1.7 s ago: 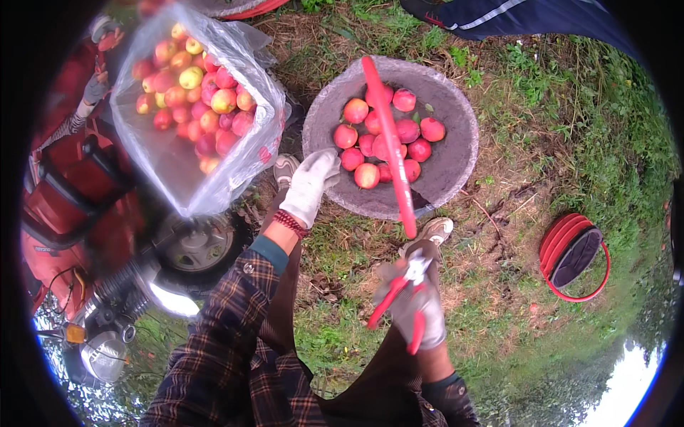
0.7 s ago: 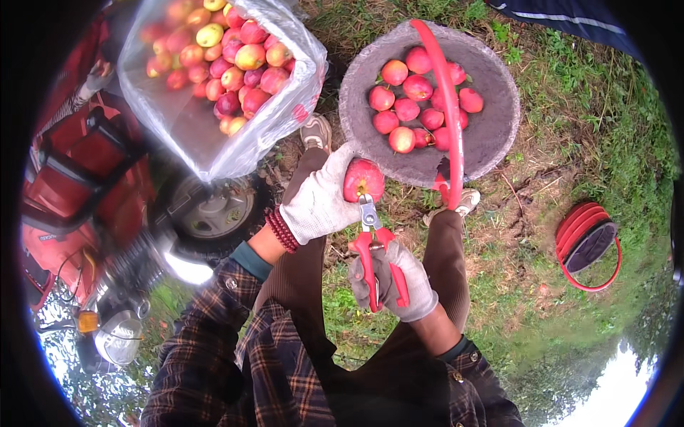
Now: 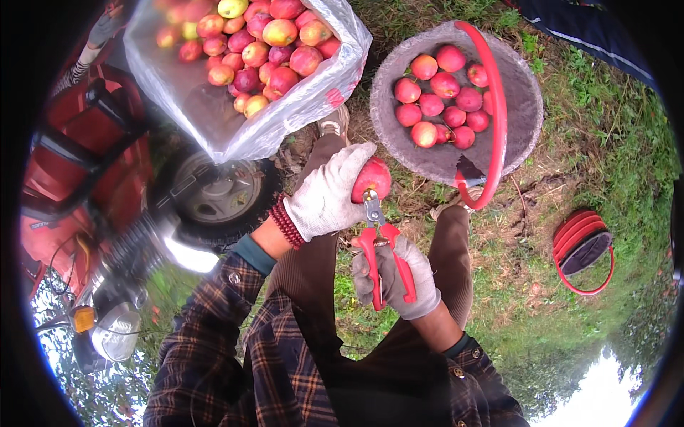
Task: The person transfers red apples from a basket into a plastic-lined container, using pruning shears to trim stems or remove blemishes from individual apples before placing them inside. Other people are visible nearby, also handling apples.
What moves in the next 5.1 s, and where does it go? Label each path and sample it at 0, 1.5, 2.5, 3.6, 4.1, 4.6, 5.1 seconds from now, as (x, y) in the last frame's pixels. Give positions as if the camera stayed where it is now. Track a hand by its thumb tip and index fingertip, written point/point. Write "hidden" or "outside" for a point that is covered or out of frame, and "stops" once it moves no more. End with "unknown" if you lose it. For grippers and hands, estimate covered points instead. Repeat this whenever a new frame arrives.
red-handled pruning shears: (379, 240) (370, 232) (392, 249) (423, 250) (385, 247) (370, 243) (362, 272)
red apple: (371, 179) (358, 180) (254, 72) (252, 64) stops
red and yellow apple: (424, 133) (424, 133) (424, 133) (412, 179) (364, 183) (349, 184) (247, 112)
left hand: (370, 204)/(370, 145) (358, 201)/(360, 142) (261, 74)/(244, 57) (407, 168)/(417, 162) (354, 172)/(374, 162) (341, 173)/(364, 162) (233, 104)/(244, 95)
right hand: (390, 240)/(357, 243) (391, 225)/(349, 239) (397, 251)/(382, 256) (447, 251)/(396, 251) (410, 238)/(358, 252) (392, 234)/(347, 251) (366, 276)/(352, 278)

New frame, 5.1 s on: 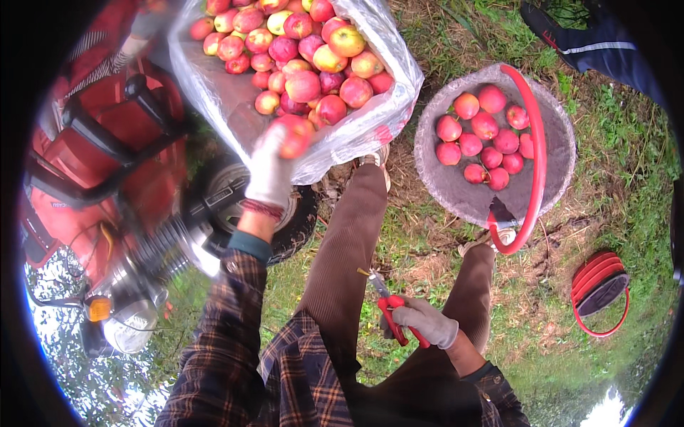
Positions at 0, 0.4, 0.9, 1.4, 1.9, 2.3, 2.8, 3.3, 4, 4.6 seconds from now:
red-handled pruning shears: (391, 305) (422, 282) (440, 277) (461, 291) (435, 281) (409, 272) (397, 279) (411, 286) (451, 279) (477, 301)
red and yellow apple: (292, 137) (266, 107) (267, 114) (269, 121) (269, 121) (269, 121) (269, 121) (269, 121) hidden hidden
red apple: (470, 144) (470, 144) (462, 140) (465, 183) (437, 219) (401, 214) (380, 212) (290, 116) hidden hidden
red apple: (448, 153) (448, 153) (448, 153) (448, 153) (448, 153) (448, 153) (448, 153) (448, 153) (448, 151) (473, 226)
left hand: (279, 127)/(289, 119) (272, 116)/(251, 102) (461, 152)/(455, 128) (466, 168)/(465, 168) (410, 196)/(436, 201) (382, 195)/(410, 204) (369, 196)/(390, 199) (293, 117)/(277, 109) (458, 140)/(439, 141) (461, 248)/(470, 190)
right hand: (395, 311)/(381, 310) (429, 280)/(412, 282) (452, 278)/(425, 277) (474, 301)/(442, 290) (452, 286)/(412, 277) (420, 276)/(391, 277) (403, 288)/(383, 288) (410, 290)/(406, 291) (463, 282)/(436, 279) (503, 297)/(451, 299)

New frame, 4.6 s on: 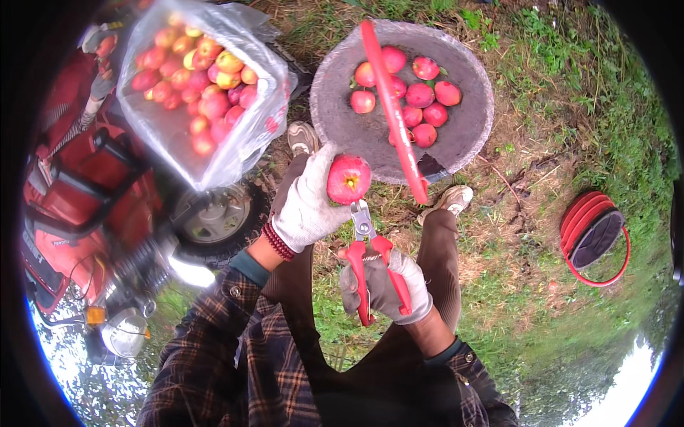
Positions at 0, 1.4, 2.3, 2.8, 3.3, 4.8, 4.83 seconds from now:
red-handled pruning shears: (369, 254) (315, 264) (383, 255) (365, 247) (314, 246) (337, 257) (338, 254)
red apple: (348, 178) (199, 144) (204, 150) stops
small red apple: (397, 138) (397, 138) (398, 132) (351, 183) (309, 191) (196, 126) (197, 123)
left hand: (357, 206)/(335, 145) (214, 148)/(191, 140) (404, 141)/(394, 122) (356, 204)/(343, 155) (312, 210)/(296, 162) (205, 125)/(186, 122) (206, 122)/(187, 120)
right hand: (400, 245)/(341, 255) (321, 257)/(304, 269) (398, 256)/(368, 260) (385, 243)/(341, 246) (329, 235)/(296, 249) (343, 250)/(327, 260) (345, 249)/(330, 258)

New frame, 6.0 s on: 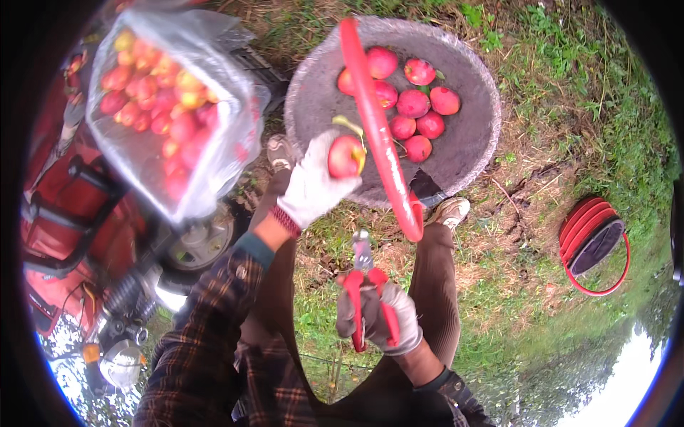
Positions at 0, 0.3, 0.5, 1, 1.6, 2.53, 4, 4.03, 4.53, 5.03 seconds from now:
red-handled pruning shears: (366, 284) (329, 307) (306, 309) (266, 307) (268, 287) (349, 290) (264, 335) (270, 334) (323, 293) (351, 290)
red apple with leaf: (346, 157) (308, 225) (282, 234) (238, 242) (202, 207) hidden hidden hidden hidden hidden
red apple: (384, 94) (384, 94) (384, 94) (384, 94) (384, 94) (378, 94) (220, 246) (209, 233) (135, 139) (138, 138)
left hand: (358, 176)/(338, 134) (318, 248)/(289, 195) (296, 261)/(259, 202) (256, 263)/(212, 219) (210, 230)/(185, 184) (368, 79)/(367, 82) (196, 238)/(224, 207) (186, 224)/(206, 194) (148, 135)/(136, 120) (351, 97)/(331, 80)
right hand: (389, 286)/(342, 281) (364, 307)/(300, 304) (345, 304)/(275, 304) (293, 290)/(244, 310) (280, 283)/(259, 293) (363, 291)/(334, 289) (262, 343)/(259, 329) (267, 340)/(266, 329) (322, 294)/(323, 298) (350, 292)/(337, 296)

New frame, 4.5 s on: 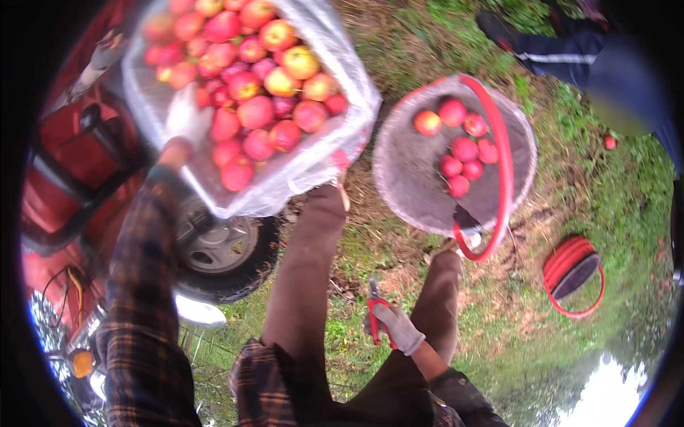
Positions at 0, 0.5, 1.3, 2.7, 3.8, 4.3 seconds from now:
red-handled pruning shears: (377, 307) (412, 305) (450, 328) (401, 312) (460, 323) (417, 334)
red and yellow apple: (427, 123) (438, 127) (433, 236) (262, 108) hidden hidden
large red apple: (464, 149) (464, 149) (464, 149) (464, 149) (427, 224) (397, 260)
left hand: (217, 101)/(207, 79) (434, 139)/(419, 118) (420, 203)/(441, 213) (269, 101)/(256, 101) (423, 193)/(441, 209) (372, 231)/(408, 243)
right hand: (381, 307)/(372, 312) (416, 306)/(397, 310) (477, 328)/(421, 320) (400, 313)/(389, 318) (480, 320)/(436, 318) (436, 336)/(392, 329)

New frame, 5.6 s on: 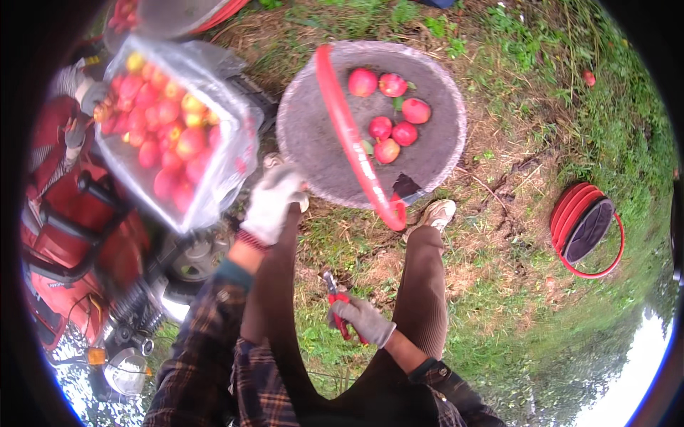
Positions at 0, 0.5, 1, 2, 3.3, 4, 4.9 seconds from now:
red-handled pruning shears: (339, 302) (357, 300) (333, 329) (305, 328) (374, 299) (258, 323) (332, 310)
red apple: (381, 128) (368, 135) (309, 257) (187, 206) hidden hidden hidden
red apple: (387, 151) (387, 151) (387, 151) (387, 151) (336, 188) (229, 272) hidden
left hand: (290, 173)/(293, 165) (371, 128)/(359, 121) (286, 227)/(308, 225) (193, 201)/(186, 191) (317, 160)/(347, 169) (221, 247)/(247, 240) (321, 169)/(325, 152)
right hand: (334, 305)/(331, 314) (361, 311)/(347, 310) (353, 325)/(312, 320) (303, 328)/(304, 335) (384, 303)/(355, 295) (260, 315)/(252, 329) (334, 310)/(325, 320)

